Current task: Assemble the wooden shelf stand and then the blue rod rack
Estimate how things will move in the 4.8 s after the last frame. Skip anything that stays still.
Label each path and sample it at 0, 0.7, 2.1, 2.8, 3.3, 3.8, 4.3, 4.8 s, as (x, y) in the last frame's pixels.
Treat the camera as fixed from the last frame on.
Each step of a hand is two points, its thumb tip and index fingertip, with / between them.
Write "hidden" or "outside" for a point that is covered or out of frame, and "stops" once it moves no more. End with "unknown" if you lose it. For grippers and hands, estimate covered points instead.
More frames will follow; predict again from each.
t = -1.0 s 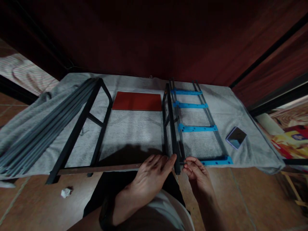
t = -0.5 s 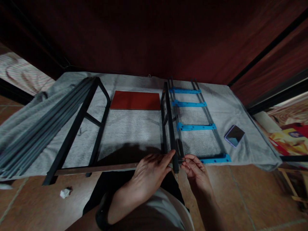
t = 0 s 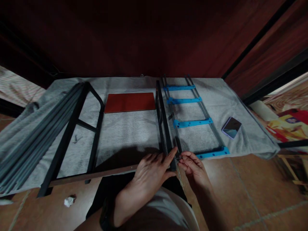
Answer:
wooden shelf board: (111, 172) (119, 171) (123, 170) (118, 171) (116, 171) stops
left hand: (172, 174)/(176, 150) (173, 170)/(175, 152) (167, 163)/(168, 157) (166, 162)/(168, 162) (166, 163)/(168, 163) (165, 164)/(167, 163) stops
right hand: (185, 157)/(184, 155) (188, 156)/(184, 155) (184, 158)/(180, 157) (180, 156)/(178, 160) (180, 160)/(176, 159) (180, 162)/(177, 157) stops

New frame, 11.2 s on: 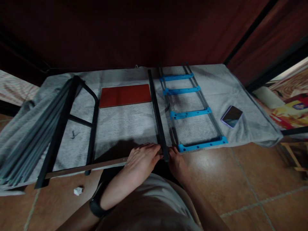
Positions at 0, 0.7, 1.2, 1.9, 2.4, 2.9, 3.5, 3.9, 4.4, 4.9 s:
wooden shelf board: (106, 164) (103, 165) (101, 166) (100, 166) (99, 166) (98, 167) stops
left hand: (159, 156)/(159, 156) (155, 154)/(157, 157) (155, 154)/(156, 158) (154, 154)/(156, 158) (153, 154)/(154, 159) (152, 154)/(153, 160) stops
right hand: (170, 155)/(164, 150) (166, 152)/(164, 152) (166, 151)/(165, 157) (166, 152)/(163, 152) (166, 153)/(164, 156) (166, 153)/(164, 158) (163, 154)/(162, 155) stops

